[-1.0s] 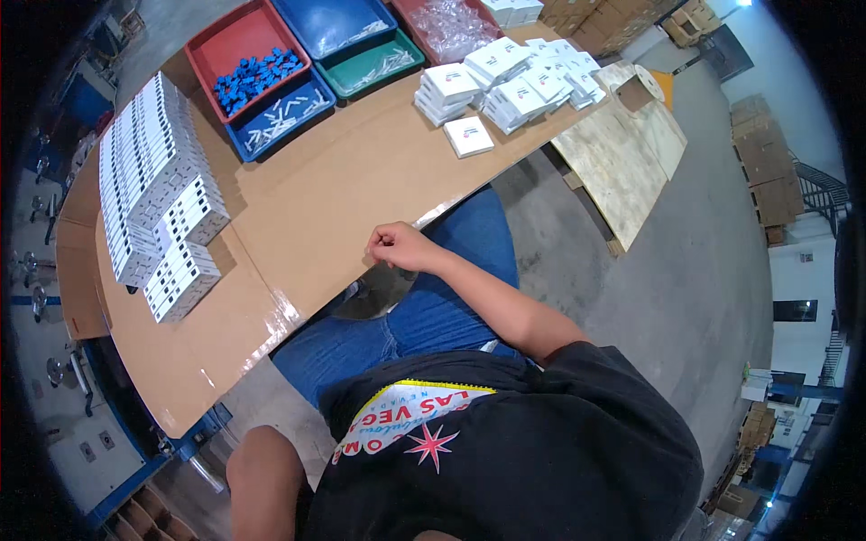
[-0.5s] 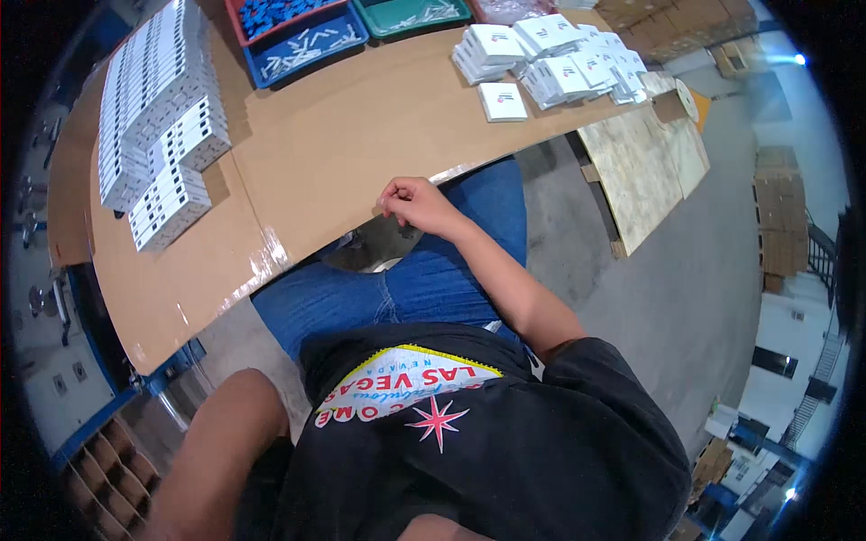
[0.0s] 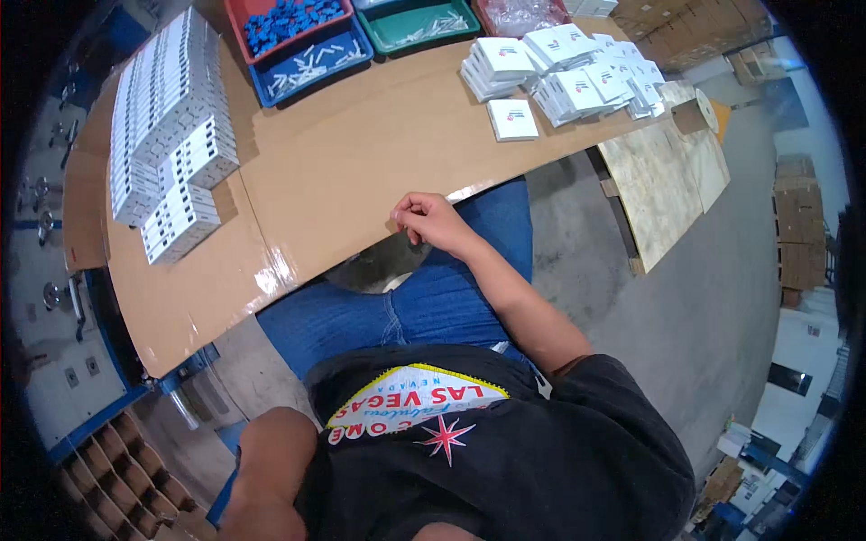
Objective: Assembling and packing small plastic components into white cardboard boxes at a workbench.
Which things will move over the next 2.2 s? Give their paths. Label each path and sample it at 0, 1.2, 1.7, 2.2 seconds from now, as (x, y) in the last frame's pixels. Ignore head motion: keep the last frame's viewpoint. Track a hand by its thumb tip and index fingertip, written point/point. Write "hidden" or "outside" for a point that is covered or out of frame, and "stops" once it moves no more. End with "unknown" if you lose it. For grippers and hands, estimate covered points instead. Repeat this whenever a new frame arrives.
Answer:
right hand: (392, 216)/(392, 220) (448, 187)/(446, 192) (494, 176)/(490, 182) (522, 153)/(519, 155)

